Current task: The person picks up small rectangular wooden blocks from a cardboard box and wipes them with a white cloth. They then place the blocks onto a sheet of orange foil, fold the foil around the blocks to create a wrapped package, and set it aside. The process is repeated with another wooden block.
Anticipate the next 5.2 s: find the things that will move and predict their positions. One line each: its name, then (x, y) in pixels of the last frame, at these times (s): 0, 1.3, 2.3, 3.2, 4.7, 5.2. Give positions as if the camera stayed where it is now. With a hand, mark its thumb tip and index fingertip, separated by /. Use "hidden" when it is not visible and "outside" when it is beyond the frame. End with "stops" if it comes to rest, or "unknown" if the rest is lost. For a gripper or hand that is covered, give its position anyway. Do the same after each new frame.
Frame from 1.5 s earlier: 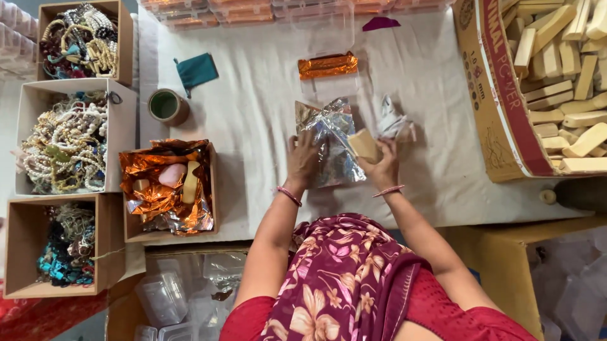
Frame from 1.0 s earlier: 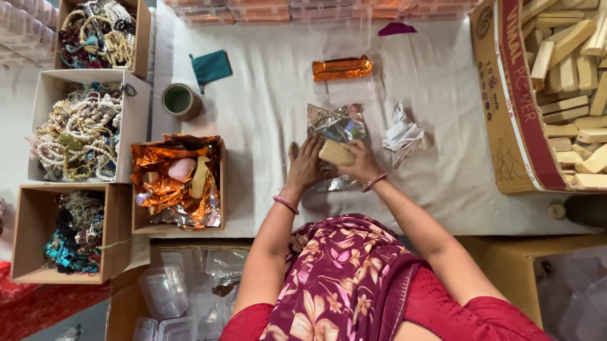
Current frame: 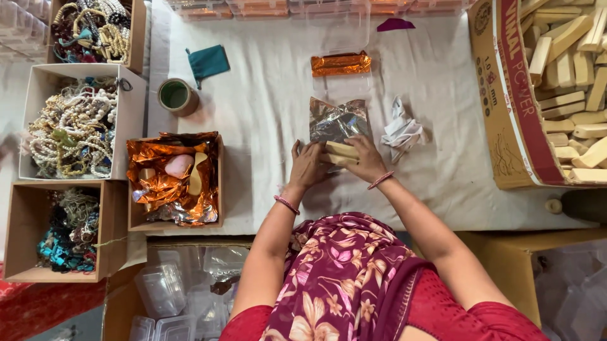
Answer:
left hand: (331, 166)/(325, 144) (334, 167)/(336, 151) (334, 150)/(332, 148) (327, 152)/(316, 152) (336, 155)/(341, 143) (340, 155)/(343, 142)
right hand: (345, 160)/(345, 143) (345, 151)/(349, 128) (369, 140)/(369, 138) (348, 163)/(344, 148) (329, 121)/(332, 100) (350, 156)/(348, 141)

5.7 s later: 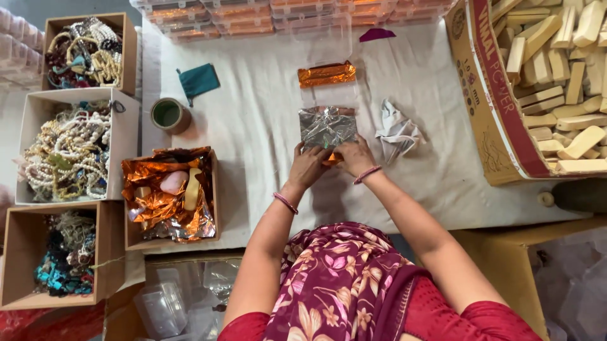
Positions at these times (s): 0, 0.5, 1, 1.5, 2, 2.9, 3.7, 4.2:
orange and silver foil sheet: (328, 134) (326, 136) (328, 135) (332, 134) (330, 134) (328, 133) (330, 142) (333, 148)
right hand: (337, 165)/(335, 152) (336, 168)/(333, 159) (341, 158)/(341, 141) (346, 164)/(347, 152) (337, 163)/(332, 149) (340, 162)/(334, 155) (331, 136)/(332, 112) (328, 138)/(330, 133)

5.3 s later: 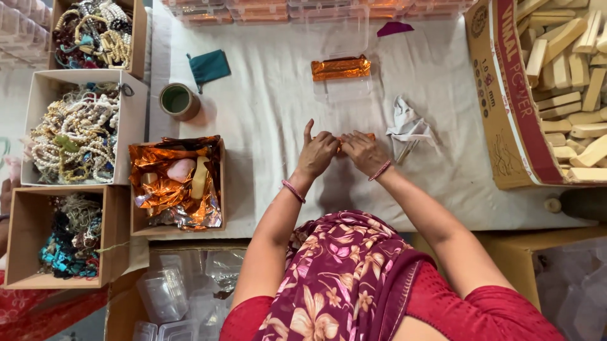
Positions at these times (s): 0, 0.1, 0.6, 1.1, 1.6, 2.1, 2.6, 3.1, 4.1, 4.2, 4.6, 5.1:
orange and silver foil sheet: (341, 144) (343, 143) (343, 149) (337, 149) (341, 142) (340, 130) (348, 80) (344, 73) (340, 49) (335, 56) (338, 84) outside
orange foil-wrapped package: (340, 68) (340, 68) (340, 68) (340, 68) (340, 68) (340, 68) (340, 68) (340, 68) (338, 49) (333, 50) (344, 75) outside
clear plastic hinged box: (341, 79) (341, 79) (341, 79) (341, 79) (341, 79) (341, 79) (341, 79) (341, 79) (339, 60) (334, 61) (344, 82) outside
left hand: (334, 146)/(337, 142) (335, 146)/(335, 146) (333, 144)/(331, 145) (332, 145)/(328, 128) (336, 139)/(334, 138) (331, 134)/(332, 128) (339, 91)/(339, 74) (334, 84)/(329, 75) (316, 53)/(287, 33) (314, 73)/(296, 48) (288, 154)/(278, 140) (281, 162)/(272, 153)
right hand: (351, 148)/(343, 140) (355, 145)/(351, 136) (349, 146)/(343, 141) (353, 147)/(345, 141) (347, 136)/(340, 132) (349, 138)/(345, 123) (356, 92)/(353, 78) (352, 84)/(352, 77) (379, 18)/(363, 31) (359, 63)/(358, 60) (347, 103)/(343, 97) outside

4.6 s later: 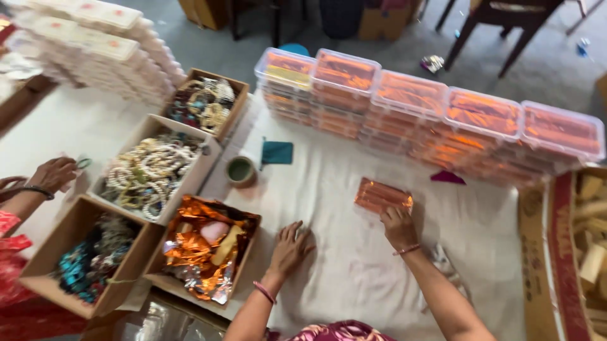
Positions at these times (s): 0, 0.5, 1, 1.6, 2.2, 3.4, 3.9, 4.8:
orange and silver foil sheet: (381, 202) (254, 87) (263, 63) (284, 57) (284, 57) hidden hidden hidden
orange foil-wrapped package: (386, 191) (268, 71) (274, 51) (287, 47) (287, 47) hidden hidden hidden
clear plastic hinged box: (384, 197) (269, 79) (273, 59) (285, 54) (285, 54) hidden hidden hidden
white wiping cloth: (446, 270) (446, 270) (446, 270) (446, 270) (446, 270) (446, 270) (442, 266) (433, 275)
pale wooden block: hidden hidden hidden hidden (560, 231) (361, 251) (346, 268) (354, 257)
pale wooden block: hidden hidden hidden hidden hidden (398, 279) (408, 288) (408, 288)
left hand: (313, 248)/(308, 230) (304, 253)/(298, 240) (298, 262)/(291, 251) (305, 246)/(300, 240) (371, 259)/(368, 251) (354, 309)/(345, 292) outside (350, 276)/(365, 257)
right hand: (383, 218)/(381, 211) (276, 102)/(273, 96) (279, 72)/(275, 67) (462, 250)/(461, 239) (548, 233)/(567, 227) (369, 270)/(380, 242) (405, 268)/(424, 249) (430, 279)/(433, 265)

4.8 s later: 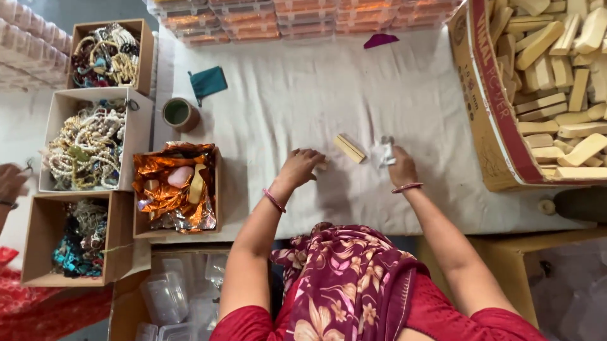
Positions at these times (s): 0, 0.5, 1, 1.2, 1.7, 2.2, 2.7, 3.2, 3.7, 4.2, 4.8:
white wiping cloth: (387, 152) (320, 151) (313, 146) (317, 140) (324, 133) (311, 145) (299, 158) (306, 142) (327, 132) (315, 145) (335, 159)
pale wooden block: (320, 166) (321, 170) (318, 167) (323, 169) (323, 160) (316, 163) (318, 164) (319, 165) (329, 161) (315, 159) (302, 160)
left hand: (315, 179)/(323, 158) (322, 155)/(328, 157) (314, 149)/(321, 151) (318, 154)/(325, 156) (316, 152)/(324, 152) (316, 149)/(319, 141) (316, 149)/(326, 143) (315, 145)/(326, 141) (324, 150)/(332, 143) (312, 148)/(320, 139) (325, 154)/(325, 141)
right hand: (387, 157)/(386, 145) (322, 161)/(325, 139) (326, 161)/(320, 144) (319, 165)/(321, 143) (330, 145)/(330, 130) (323, 149)/(327, 132) (317, 158)/(322, 143) (318, 145)/(319, 128) (329, 134)/(334, 121) (322, 151)/(323, 139) (345, 160)/(339, 147)

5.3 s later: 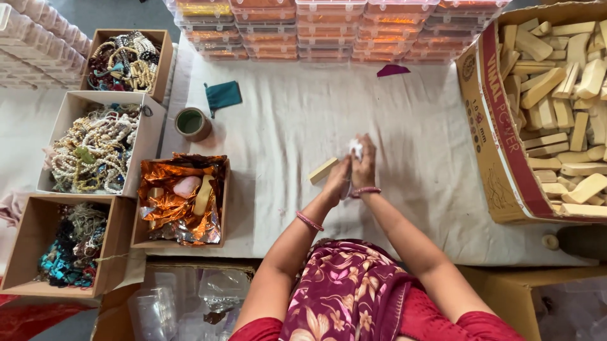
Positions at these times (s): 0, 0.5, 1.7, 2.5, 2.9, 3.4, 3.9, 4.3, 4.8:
white wiping cloth: (356, 149) (352, 150) (354, 164) (328, 161) (338, 163) (331, 162) (341, 162) (338, 164) (342, 168)
pale wooden block: (323, 170) (323, 170) (328, 161) (337, 152) (333, 154) hidden hidden hidden (339, 193)
left hand: (347, 157)/(356, 158) (350, 156)/(355, 167) (331, 176)/(329, 152) (331, 152)/(341, 147) (333, 155)/(335, 143) (333, 154)/(338, 145) (340, 162)/(351, 162) (341, 157)/(353, 155) (347, 165)/(356, 166)
right hand: (351, 152)/(359, 135) (355, 142)/(354, 132) (349, 157)/(355, 158) (338, 162)/(341, 144) (343, 157)/(342, 143) (333, 163)/(335, 148) (341, 164)/(341, 155) (333, 181)/(331, 168) (343, 175)/(341, 164)

